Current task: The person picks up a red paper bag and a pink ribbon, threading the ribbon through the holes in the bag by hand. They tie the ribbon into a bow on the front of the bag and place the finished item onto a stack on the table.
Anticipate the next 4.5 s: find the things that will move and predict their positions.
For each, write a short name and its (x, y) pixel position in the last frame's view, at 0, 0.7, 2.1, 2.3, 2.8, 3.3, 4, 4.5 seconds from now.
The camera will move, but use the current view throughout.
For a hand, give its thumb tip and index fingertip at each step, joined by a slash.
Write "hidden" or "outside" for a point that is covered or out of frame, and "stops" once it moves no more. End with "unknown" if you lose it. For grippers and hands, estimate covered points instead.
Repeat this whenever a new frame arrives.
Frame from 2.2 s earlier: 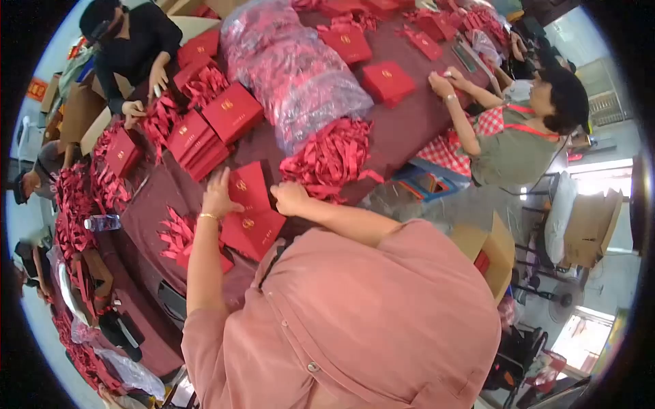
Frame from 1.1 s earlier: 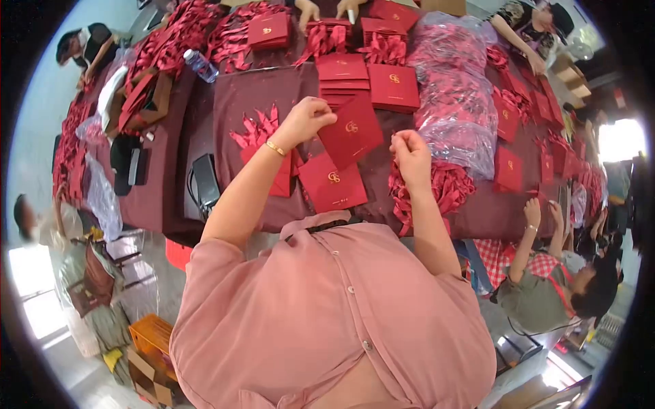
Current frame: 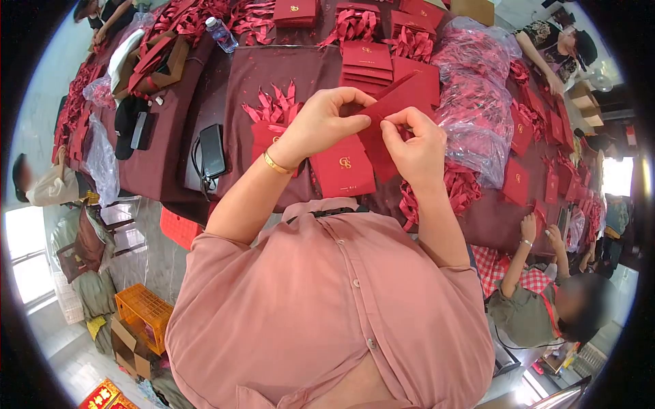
red paper bag with gold logo: (394, 118) (404, 104) (369, 122) (383, 131) (393, 128) (389, 136) (392, 133) (387, 134)
pink ribbon: (403, 194) (410, 194) (405, 142) (398, 159) (386, 169) (396, 179) (391, 171) (387, 170)
left hand: (368, 122)/(376, 105) (379, 123)/(388, 110) (332, 101)/(340, 92) (346, 112)/(353, 103) (367, 115)/(361, 109) (374, 114)/(374, 104) (381, 123)/(391, 113) (374, 120)/(381, 112)
right hand: (389, 121)/(394, 120) (389, 120)/(387, 123) (487, 126)/(483, 117) (416, 122)/(409, 122) (437, 109)/(434, 101) (408, 118)/(411, 114) (407, 118)/(410, 118) (402, 111)/(410, 107)

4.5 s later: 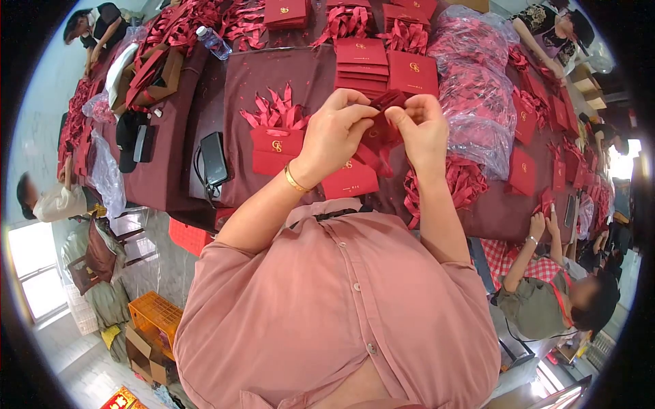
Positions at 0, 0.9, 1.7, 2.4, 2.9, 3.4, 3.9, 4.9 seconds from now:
red paper bag with gold logo: (382, 133) (378, 159) (394, 153) (381, 161) (385, 165) (401, 158) (354, 166) (354, 162)
pink ribbon: (385, 171) (387, 185) (391, 179) (383, 182) (377, 184) (363, 125) (343, 131) (336, 134)
left hand: (367, 120)/(374, 111) (374, 133)/(382, 123) (358, 146)/(368, 137) (338, 155)/(336, 153) (371, 123)/(367, 120) (326, 96)/(328, 99) (333, 156)/(325, 138) (331, 163)/(328, 158)
right hand: (396, 108)/(405, 103) (395, 130)/(392, 129) (413, 132)/(410, 131) (400, 141)/(409, 139) (403, 142)/(403, 142) (418, 143)/(419, 145) (399, 172)/(407, 164) (403, 186)/(408, 182)

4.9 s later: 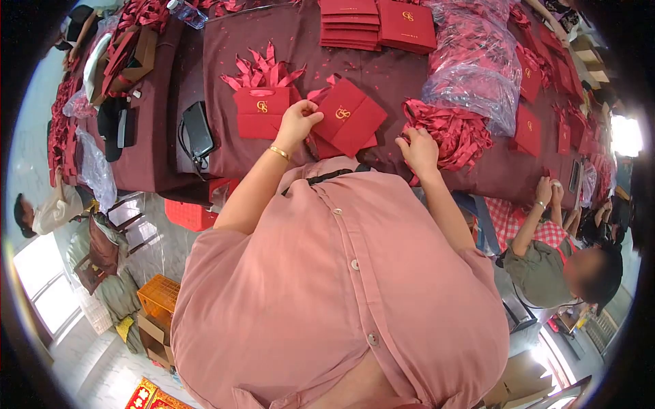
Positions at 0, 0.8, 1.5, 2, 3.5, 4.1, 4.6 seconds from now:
red paper bag with gold logo: (347, 117) (359, 111) (365, 104) (353, 120) (346, 121) (354, 115) (359, 120)
pink ribbon: (324, 88) (352, 69) (364, 67) (351, 78) (331, 80) (342, 69) (351, 71)
pink ribbon: (407, 138) hidden hidden (378, 147) (376, 113) (362, 129) (366, 145)
left hand: (321, 119)/(318, 114) (330, 111)/(334, 96) (341, 115)/(346, 101) (326, 112)/(329, 103) (331, 109)/(325, 96) (337, 95)/(339, 86) (346, 101)/(350, 88)
right hand: (402, 140)/(407, 135) (354, 110)/(356, 105) (354, 108)/(360, 106) (363, 102)/(372, 97) (435, 119)/(429, 97) (387, 102)/(379, 95) (374, 95)/(376, 91)

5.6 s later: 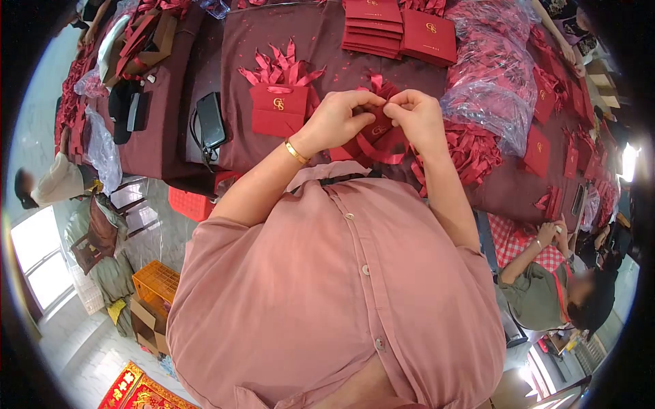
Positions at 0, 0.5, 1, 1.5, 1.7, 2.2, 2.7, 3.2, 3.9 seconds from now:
red paper bag with gold logo: (379, 129) (383, 140) (389, 137) (389, 136) (389, 135) (389, 138) (387, 137) (399, 148) (369, 85)
pink ribbon: (378, 82) (379, 88) (380, 94) (381, 95) (379, 95) (381, 96) (379, 96) (382, 106) (346, 46)
pink ribbon: (383, 156) (398, 166) (401, 167) (400, 167) (399, 167) (396, 166) (392, 167) (387, 148) (367, 52)
left hand: (372, 118)/(382, 102) (366, 109)/(378, 103) (363, 107)/(370, 93) (357, 135)/(363, 131) (357, 136)/(363, 131) (365, 99)/(359, 92) (369, 90)/(357, 96) (360, 89)/(350, 94) (337, 109)/(337, 107)
right hand: (391, 106)/(393, 106) (403, 112)/(402, 113) (410, 115)/(410, 114) (409, 113)/(408, 112) (408, 113)/(409, 111) (410, 118)/(413, 115) (409, 116)/(409, 116) (419, 122)/(420, 122) (394, 68)/(391, 70)

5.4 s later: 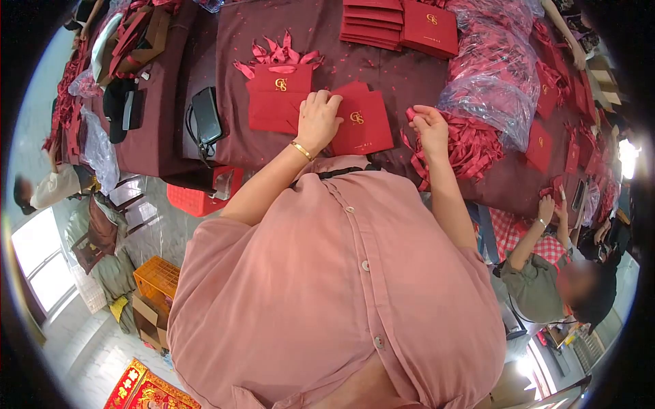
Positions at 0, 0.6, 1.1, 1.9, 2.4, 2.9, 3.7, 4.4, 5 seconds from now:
red paper bag with gold logo: (360, 123) (360, 123) (357, 132) (355, 133) (357, 113) (370, 113) (372, 103) (368, 115) (368, 115)
pink ribbon: (412, 128) (407, 141) hidden hidden (405, 142) (385, 115) (386, 130) (387, 140) (384, 140)
left hand: (340, 118)/(340, 99) (337, 116)/(336, 106) (332, 121)/(339, 113) (333, 127)/(330, 119) (331, 106)/(329, 101) (346, 106)/(346, 100) (350, 118)/(345, 107) (336, 118)/(333, 108) (358, 101)/(350, 84)
right hand: (414, 116)/(414, 107) (389, 105)/(389, 89) (383, 98)/(379, 92) (382, 110)/(381, 104) (399, 92)/(396, 89) (367, 111)/(368, 104) (365, 111)/(368, 108) (413, 97)/(418, 96) (413, 109)/(419, 116)

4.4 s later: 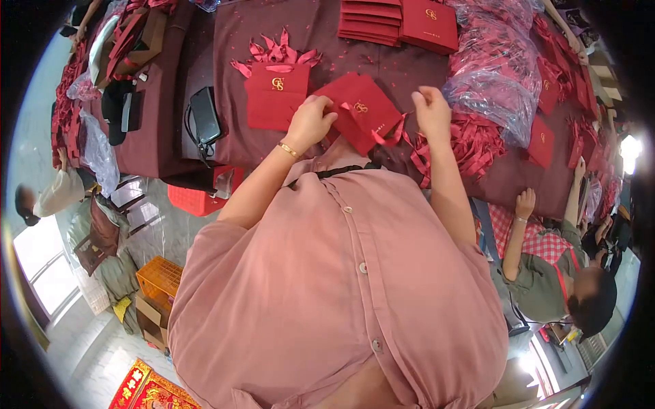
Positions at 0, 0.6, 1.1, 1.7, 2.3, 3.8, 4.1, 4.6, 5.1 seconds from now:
red paper bag with gold logo: (365, 113) (365, 113) (375, 111) (381, 114) (382, 107) (386, 122) stops
pink ribbon: (387, 137) (384, 137) (397, 136) (395, 138) (386, 133) (395, 149) stops
left hand: (335, 116)/(331, 105) (357, 98)/(349, 81) (364, 89)/(362, 81) (374, 93)/(374, 86) (378, 101)/(378, 91) (349, 107)/(357, 97) (348, 120)/(362, 116) (355, 126)/(361, 125) (358, 124)/(363, 127)
right hand: (413, 93)/(418, 92) (413, 106)/(419, 113) (396, 91)/(398, 86) (392, 88)/(395, 84) (388, 91)/(387, 89) (408, 103)/(404, 101) (408, 102)/(405, 100) unknown

